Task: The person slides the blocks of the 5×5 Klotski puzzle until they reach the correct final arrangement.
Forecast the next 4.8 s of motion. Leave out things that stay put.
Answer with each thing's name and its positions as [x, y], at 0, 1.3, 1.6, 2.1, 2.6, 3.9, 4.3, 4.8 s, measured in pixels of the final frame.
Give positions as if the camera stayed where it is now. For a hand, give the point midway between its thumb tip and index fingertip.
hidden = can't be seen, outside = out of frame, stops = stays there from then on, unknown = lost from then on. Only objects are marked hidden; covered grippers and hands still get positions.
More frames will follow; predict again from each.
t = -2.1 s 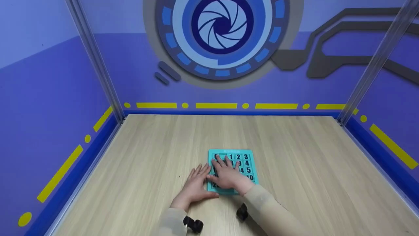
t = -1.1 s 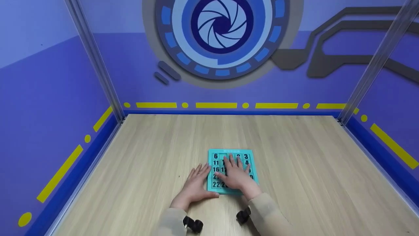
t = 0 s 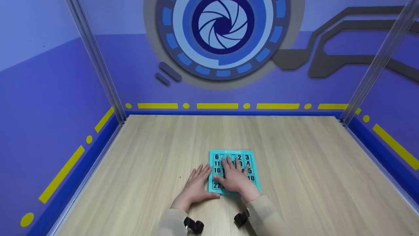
right hand: [221, 168] [227, 167] [231, 166] [230, 167] unknown

